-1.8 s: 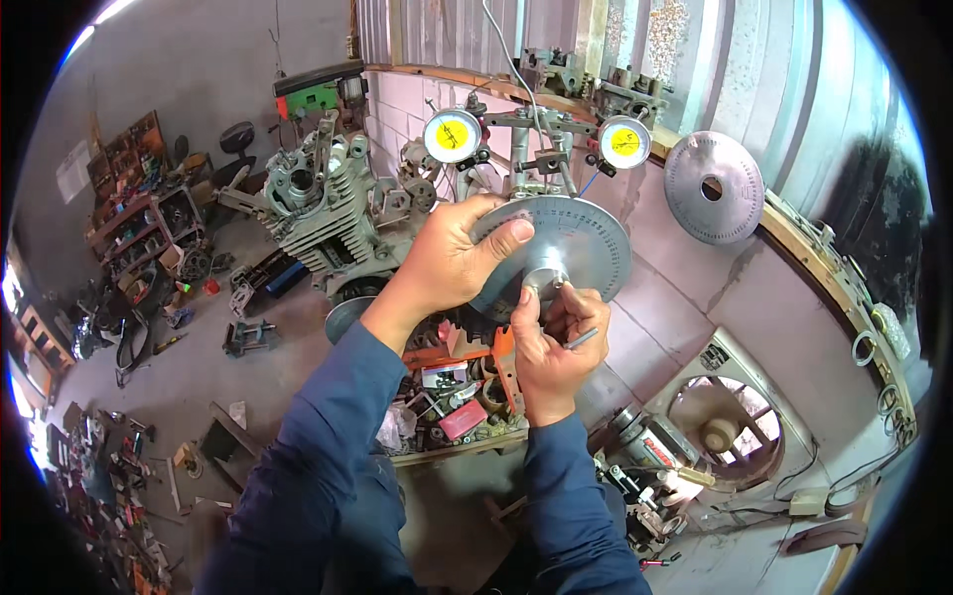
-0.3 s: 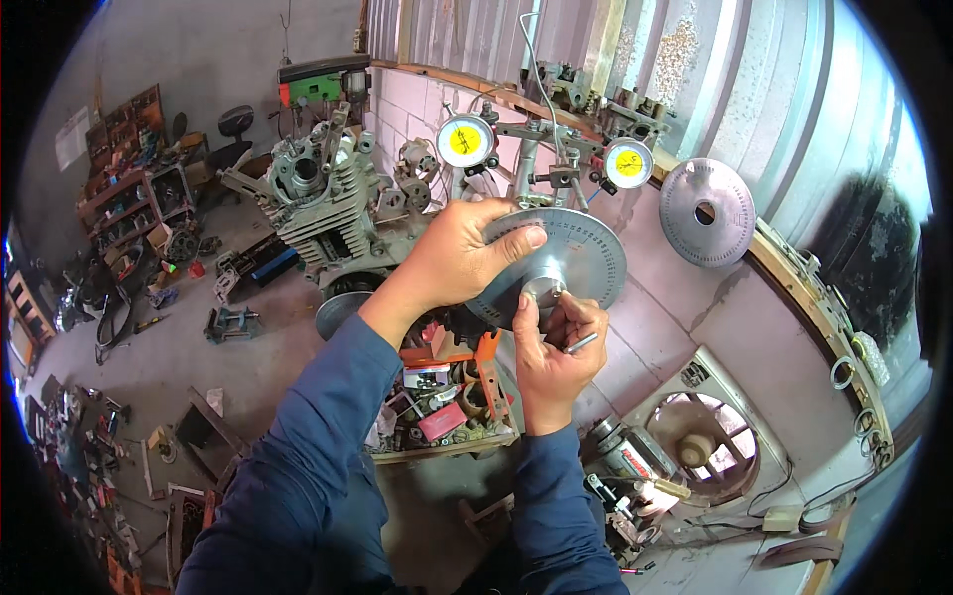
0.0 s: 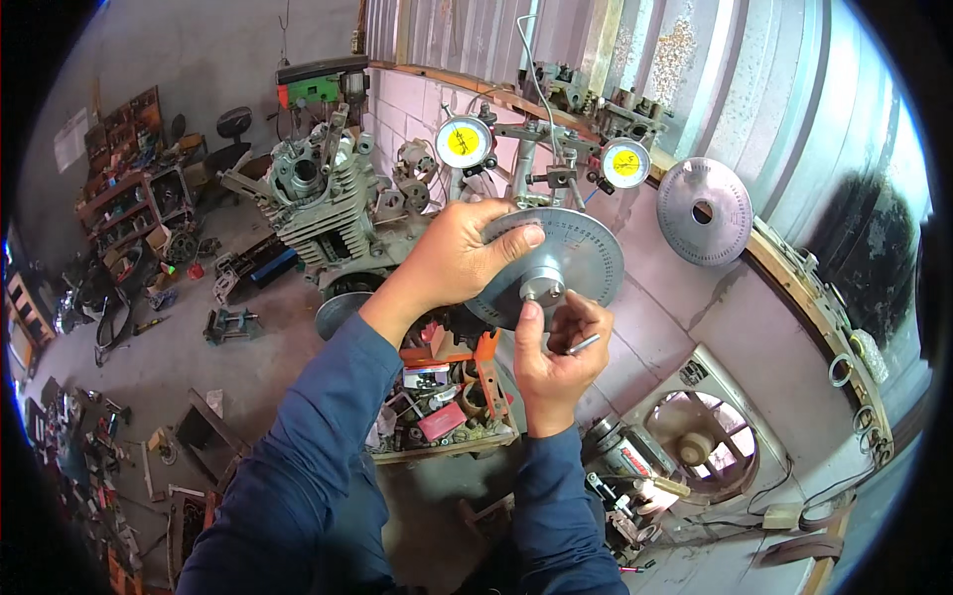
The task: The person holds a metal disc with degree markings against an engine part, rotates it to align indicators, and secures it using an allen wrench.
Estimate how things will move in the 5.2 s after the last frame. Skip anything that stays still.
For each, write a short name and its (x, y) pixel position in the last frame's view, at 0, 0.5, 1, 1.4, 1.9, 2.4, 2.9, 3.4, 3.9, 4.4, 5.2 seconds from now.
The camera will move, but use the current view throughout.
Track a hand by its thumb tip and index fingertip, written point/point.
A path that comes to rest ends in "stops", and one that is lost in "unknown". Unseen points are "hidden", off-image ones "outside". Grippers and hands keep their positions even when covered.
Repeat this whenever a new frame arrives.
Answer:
allen wrench: (579, 347) (639, 344) (689, 419) (635, 352) (629, 348) (630, 346) (629, 345) (627, 345) (624, 344) (609, 365) (537, 335)
right hand: (529, 306)/(565, 299) (627, 335)/(623, 319) (722, 415)/(733, 380) (691, 394)/(715, 380) (676, 380)/(692, 372) (676, 376)/(692, 368) (674, 374)/(692, 365) (672, 372)/(690, 364) (672, 371)/(686, 362) (640, 341)/(648, 325) (519, 297)/(564, 286)

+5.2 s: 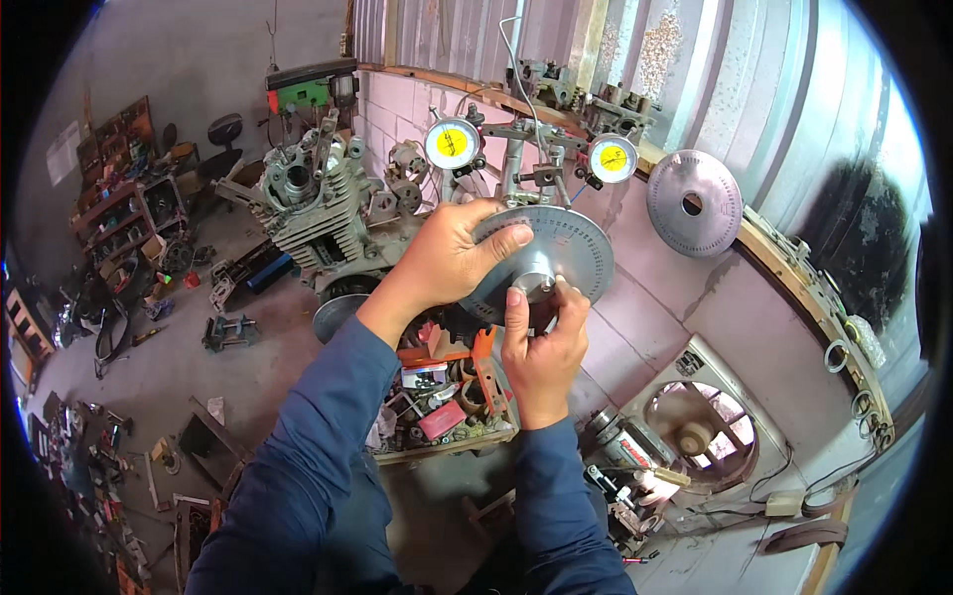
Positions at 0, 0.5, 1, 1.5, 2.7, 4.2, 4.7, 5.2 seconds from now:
metal degree wheel with hub: (535, 269) (536, 268) (534, 268) (529, 264) (556, 263) (586, 270) (547, 272) (538, 269)
allen wrench: (533, 330) (532, 337) (532, 335) (533, 329) hidden (600, 310) (580, 322) (598, 326)
left hand: (529, 236)/(516, 235) (531, 236)/(517, 235) (531, 235)/(516, 233) (522, 232)/(514, 234) (552, 244)/(532, 236) (575, 249)/(559, 238) (544, 241)/(537, 234) (534, 239)/(526, 231)

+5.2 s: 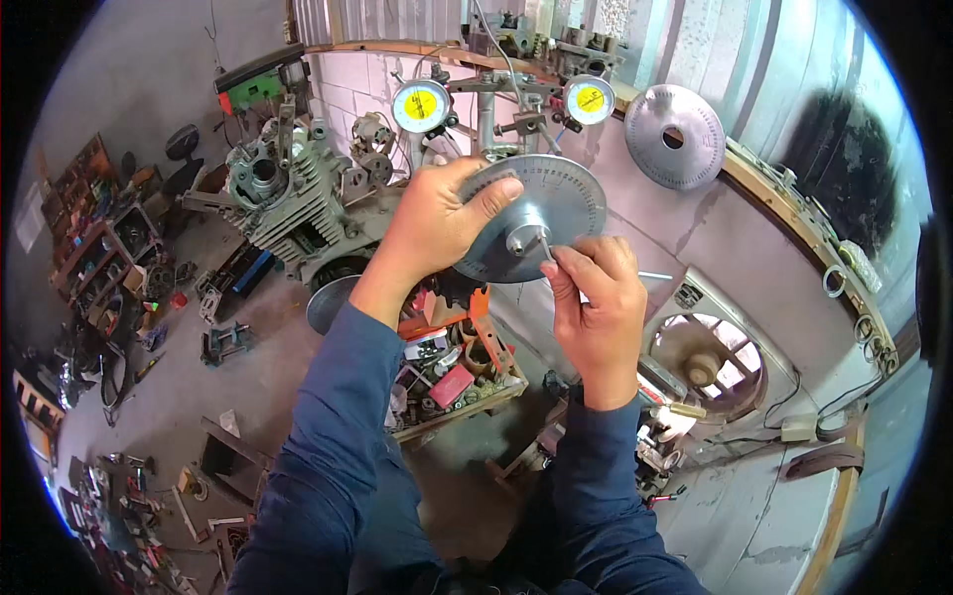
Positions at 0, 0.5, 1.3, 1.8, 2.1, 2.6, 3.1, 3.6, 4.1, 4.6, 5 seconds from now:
allen wrench: (596, 271) (537, 258) (612, 249) (600, 267) (529, 269) (532, 278) (583, 273) (516, 274) (523, 291) (531, 284) (571, 284)
right hand: (550, 266)/(560, 256) (533, 274)/(539, 270) (557, 269)/(561, 262) (550, 260)/(550, 261) (538, 247)/(511, 257) (524, 267)/(537, 284) (521, 266)/(533, 275) (527, 263)/(487, 271) (512, 267)/(507, 277) (518, 267)/(523, 280) (517, 273)/(535, 284)

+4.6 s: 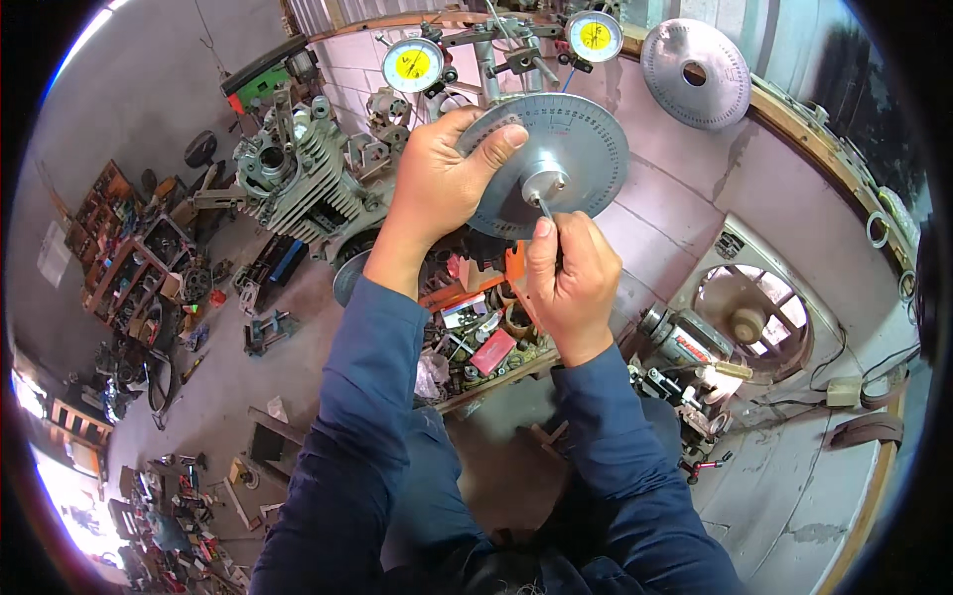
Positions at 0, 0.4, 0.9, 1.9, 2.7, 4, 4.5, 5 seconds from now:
allen wrench: (555, 238) (598, 235) (611, 225) (557, 258) hidden hidden hidden hidden
left hand: (520, 135)/(510, 129) (522, 135)/(515, 127) (526, 136)/(516, 130) (501, 150)/(485, 139) (550, 149)/(517, 127) (506, 152)/(492, 141) (497, 155)/(487, 148) (494, 158)/(490, 152)
right hand: (540, 220)/(547, 234) (538, 227)/(559, 238) (543, 226)/(557, 228) (562, 275)/(558, 263) (609, 464)/(610, 458) (593, 426)/(600, 405) (478, 397)/(468, 361) (492, 439)/(480, 418)

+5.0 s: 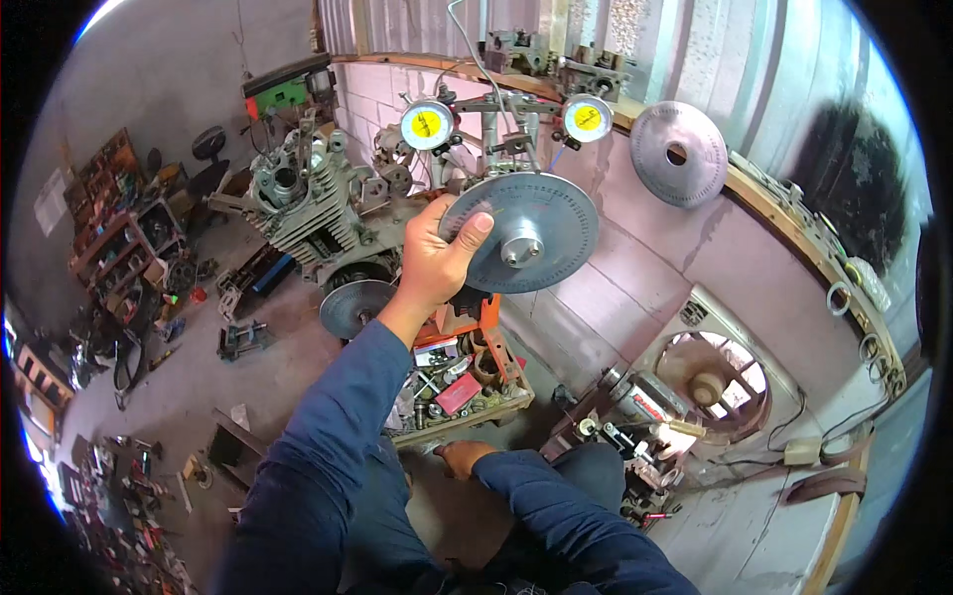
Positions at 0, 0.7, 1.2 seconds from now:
left hand: (489, 218)/(487, 211) (475, 210)/(475, 219) (473, 208)/(476, 214)

